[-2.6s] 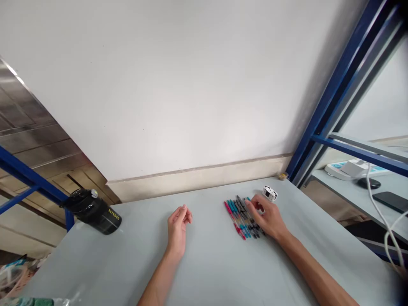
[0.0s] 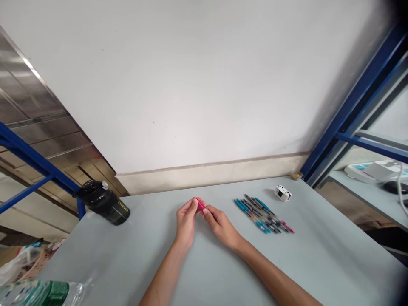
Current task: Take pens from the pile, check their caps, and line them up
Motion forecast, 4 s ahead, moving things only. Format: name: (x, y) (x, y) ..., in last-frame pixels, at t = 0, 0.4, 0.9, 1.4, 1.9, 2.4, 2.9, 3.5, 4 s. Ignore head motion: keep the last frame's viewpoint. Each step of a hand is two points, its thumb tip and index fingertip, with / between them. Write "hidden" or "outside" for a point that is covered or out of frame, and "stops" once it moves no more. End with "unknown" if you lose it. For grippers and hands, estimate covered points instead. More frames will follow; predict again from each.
left hand: (196, 200)/(201, 201) (201, 202)/(202, 198) (201, 201)/(201, 206) (195, 200)/(195, 206) (186, 197)/(189, 200) (183, 197)/(185, 198) (184, 197)/(186, 198) (200, 201)/(203, 202) (200, 201)/(205, 201)
right hand: (204, 209)/(202, 218) (205, 210)/(207, 214) (207, 210)/(207, 210) (207, 209)/(207, 208) (211, 205)/(206, 206) (210, 205)/(207, 205) (210, 206)/(207, 207) (209, 208)/(205, 207) (209, 208)/(206, 211)

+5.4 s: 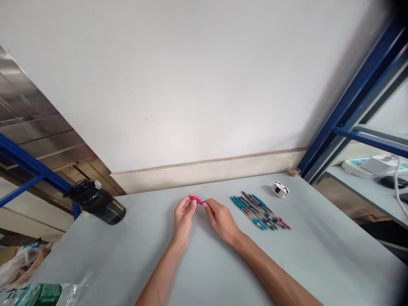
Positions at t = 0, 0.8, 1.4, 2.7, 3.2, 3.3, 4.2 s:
pink pen: (202, 202) (202, 203) (202, 196) (228, 212) (229, 210) (228, 208) (188, 217)
left hand: (196, 200)/(196, 195) (195, 199)/(195, 197) (189, 198)/(188, 198) (192, 199)/(196, 203) (200, 201)/(202, 207) (206, 204)/(205, 208) (179, 195)/(182, 198)
right hand: (205, 205)/(202, 209) (205, 206)/(204, 209) (211, 194)/(210, 198) (232, 190)/(233, 200) (233, 188)/(232, 197) (233, 186)/(230, 195) (201, 220)/(197, 220)

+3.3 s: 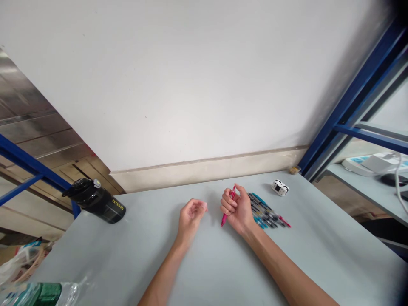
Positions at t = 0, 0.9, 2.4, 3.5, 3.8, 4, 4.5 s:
pink pen: (228, 207) (187, 217) (184, 239) stops
blue pen with dark refill: (257, 220) (257, 220) (213, 204) (200, 213) (201, 214) stops
left hand: (206, 203)/(205, 207) (178, 193)/(182, 197) (199, 201)/(199, 204) (194, 200)/(189, 217) (195, 200)/(189, 216) (196, 200)/(191, 218) (198, 202)/(191, 219)
right hand: (233, 184)/(230, 194) (201, 219)/(197, 218) (212, 203)/(210, 204) (206, 211)/(206, 213) stops

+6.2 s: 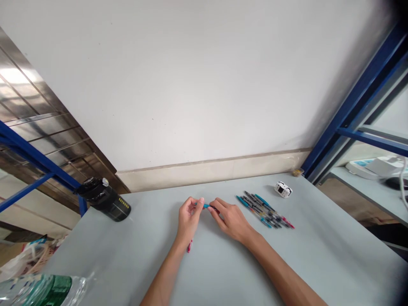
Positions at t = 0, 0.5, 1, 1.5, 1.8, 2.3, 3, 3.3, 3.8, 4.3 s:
left hand: (203, 199)/(200, 211) (206, 202)/(205, 203) (199, 197)/(199, 206) (193, 195)/(193, 205) (193, 195)/(193, 205) (193, 195)/(192, 205) (206, 202)/(205, 203) stops

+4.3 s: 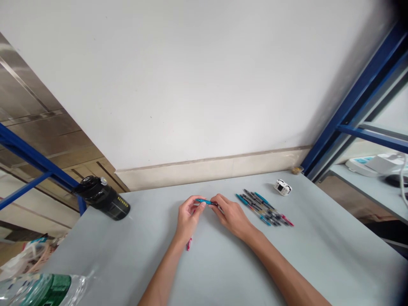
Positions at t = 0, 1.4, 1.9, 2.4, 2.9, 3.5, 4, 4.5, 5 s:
blue pen with dark refill: (212, 203) (211, 202) (211, 202) (215, 197) (238, 198) (241, 201) (233, 197) (220, 194) (199, 223)
left hand: (206, 202)/(206, 200) (205, 202)/(205, 200) (203, 200)/(203, 198) (206, 203)/(205, 201) (196, 197)/(198, 202) (196, 197)/(197, 203) (202, 199)/(203, 205) (195, 211)/(208, 205) (202, 208)/(207, 204)
right hand: (212, 205)/(210, 205) (212, 204)/(209, 208) (211, 203)/(211, 204) (221, 190)/(219, 196) (244, 178)/(243, 195) (249, 181)/(251, 198) (248, 177)/(243, 196) (221, 189)/(219, 196) (206, 213)/(207, 220)

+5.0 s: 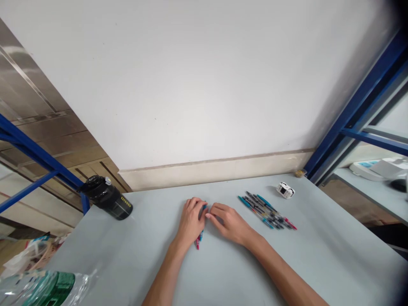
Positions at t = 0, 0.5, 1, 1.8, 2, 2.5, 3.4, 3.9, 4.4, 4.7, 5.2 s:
blue pen with red refill: (256, 212) (252, 210) (255, 208) (227, 200) (222, 207) (224, 212) (224, 210) (225, 210) (221, 204) stops
left hand: (204, 209)/(209, 205) (205, 210)/(208, 205) (198, 213)/(207, 204) (209, 209)/(207, 197) (207, 205)/(209, 199) (204, 205)/(206, 213) (209, 205)/(205, 219) (209, 206)/(208, 218) (202, 201)/(202, 216) (200, 200)/(199, 214) (200, 200)/(198, 214)
right hand: (209, 215)/(209, 221) (256, 212)/(258, 212) (263, 215)/(261, 213) (228, 202)/(228, 207) (223, 208)/(225, 214) (222, 214)/(227, 222) (225, 211)/(223, 214) (225, 211)/(222, 213) (229, 206)/(223, 205) stops

